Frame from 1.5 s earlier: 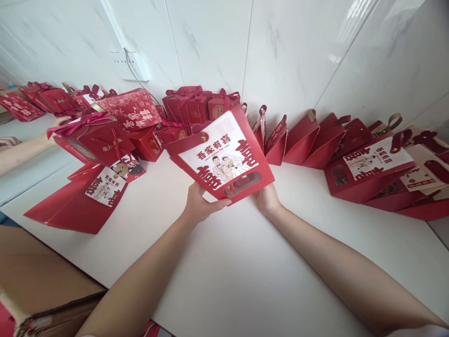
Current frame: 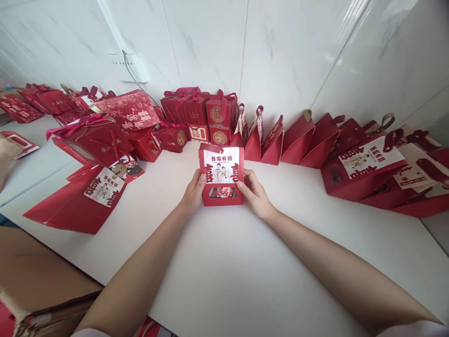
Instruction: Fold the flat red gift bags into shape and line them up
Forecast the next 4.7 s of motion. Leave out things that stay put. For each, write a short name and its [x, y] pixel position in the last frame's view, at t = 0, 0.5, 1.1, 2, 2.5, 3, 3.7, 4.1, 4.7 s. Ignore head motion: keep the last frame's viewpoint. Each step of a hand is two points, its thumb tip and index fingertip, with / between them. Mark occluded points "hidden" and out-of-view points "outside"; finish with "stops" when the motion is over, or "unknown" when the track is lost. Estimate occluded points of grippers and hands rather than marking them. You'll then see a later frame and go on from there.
red gift bag with window and red strap: [222, 175] [219, 174] [210, 187] [210, 187] [210, 187] [220, 172] [221, 169] [222, 171] [218, 173]
left hand: [204, 175]/[211, 167] [204, 172]/[210, 165] [197, 174]/[190, 160] [197, 173]/[184, 165] [188, 174]/[184, 166] [204, 174]/[210, 167] [204, 170]/[215, 169] [212, 180]/[216, 164] [210, 181]/[217, 166]
right hand: [239, 182]/[236, 175] [231, 189]/[230, 187] [226, 205]/[221, 198] [227, 201]/[222, 198] [227, 203]/[223, 200] [237, 180]/[237, 190] [234, 194]/[229, 178] [235, 194]/[226, 184] [234, 198]/[229, 176]

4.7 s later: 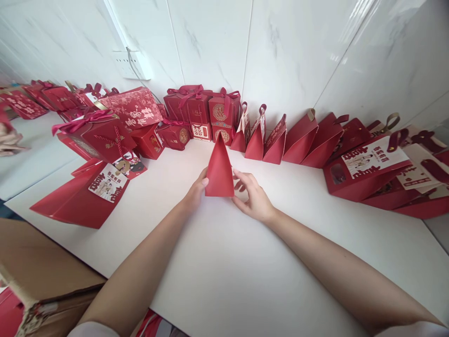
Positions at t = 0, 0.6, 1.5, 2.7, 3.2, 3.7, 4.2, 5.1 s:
red gift bag with window and red strap: [220, 170] [224, 171] [228, 176] [228, 179] [226, 173] [217, 171] [219, 179] [226, 198]
left hand: [212, 179]/[219, 164] [201, 168]/[232, 176] [209, 172]/[237, 182] [219, 188]/[218, 166] [215, 176]/[216, 164] [201, 168]/[208, 169] [205, 169]/[214, 173] [222, 186]/[217, 181]
right hand: [235, 195]/[231, 173] [231, 198]/[249, 161] [228, 198]/[241, 168] [236, 186]/[247, 158] [237, 182]/[236, 164] [228, 204]/[232, 167] [232, 193]/[233, 169] [244, 193]/[249, 175]

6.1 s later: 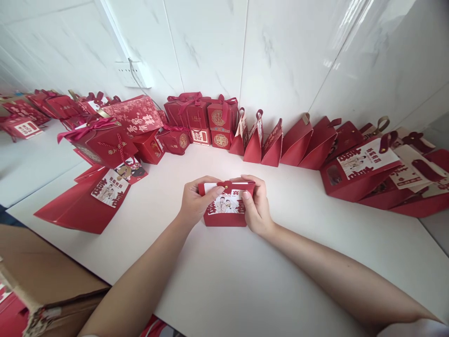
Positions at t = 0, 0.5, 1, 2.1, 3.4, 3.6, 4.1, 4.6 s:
red gift bag with window and red strap: [226, 204] [227, 204] [227, 202] [226, 201] [223, 181] [224, 182] [228, 178] [232, 176]
left hand: [223, 186]/[222, 187] [224, 187]/[221, 187] [220, 188]/[220, 180] [220, 186]/[219, 183] [211, 179]/[211, 169] [211, 182]/[212, 170] [210, 179]/[209, 164] [208, 173]/[204, 167]
right hand: [247, 190]/[242, 179] [257, 185]/[250, 186] [251, 185]/[252, 176] [242, 181]/[241, 180] [244, 177]/[234, 180] [245, 178]/[234, 180] [248, 179]/[240, 176] [243, 181]/[239, 182]

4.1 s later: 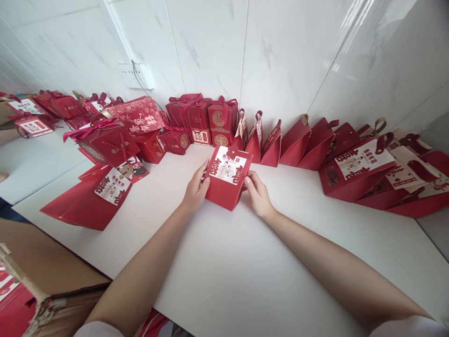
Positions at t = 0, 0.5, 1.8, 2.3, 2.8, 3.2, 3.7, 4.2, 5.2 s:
red gift bag with gold ribbon loop: [91, 198] [91, 198] [91, 198] [91, 198] [91, 198] [91, 198] [97, 208] [211, 167] [230, 170]
right hand: [246, 178]/[239, 176] [242, 180]/[238, 181] [237, 193]/[236, 196] [235, 193]/[235, 198] [233, 195]/[233, 200] [233, 195]/[232, 200] [230, 192]/[229, 198] [233, 186]/[231, 192] [250, 171]/[244, 163]

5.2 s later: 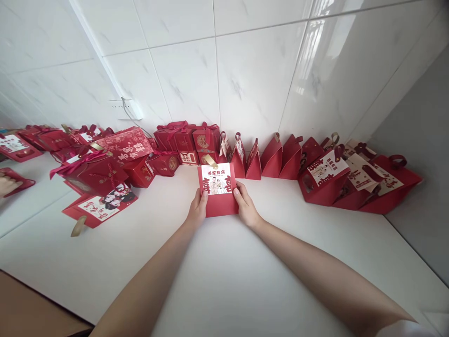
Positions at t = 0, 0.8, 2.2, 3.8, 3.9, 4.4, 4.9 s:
red gift bag with gold ribbon loop: [218, 189] [213, 199] [216, 189] [233, 202] [232, 206] [229, 222] [227, 223]
left hand: [206, 190]/[208, 184] [201, 192]/[188, 174] [203, 189]/[208, 182] [222, 207]/[219, 194] [222, 208]/[221, 199] [218, 212]/[218, 205] [220, 205]/[215, 205]
right hand: [235, 188]/[230, 181] [227, 198]/[226, 188] [232, 190]/[227, 186] [257, 262]/[267, 263] [232, 217]/[232, 209] [232, 184]/[229, 182] [225, 191]/[227, 201]

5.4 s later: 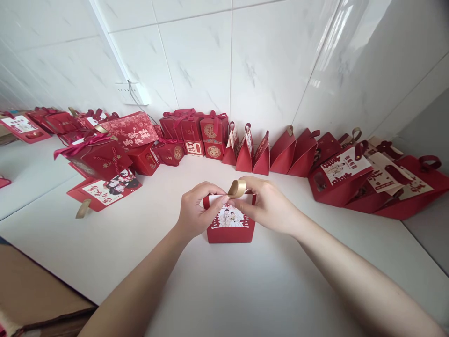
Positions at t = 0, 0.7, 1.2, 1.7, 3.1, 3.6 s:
left hand: [225, 197]/[225, 197] [224, 197]/[223, 199] [223, 199]/[224, 200] [222, 199]/[223, 201] [234, 203]/[228, 199] [233, 203]/[228, 200]

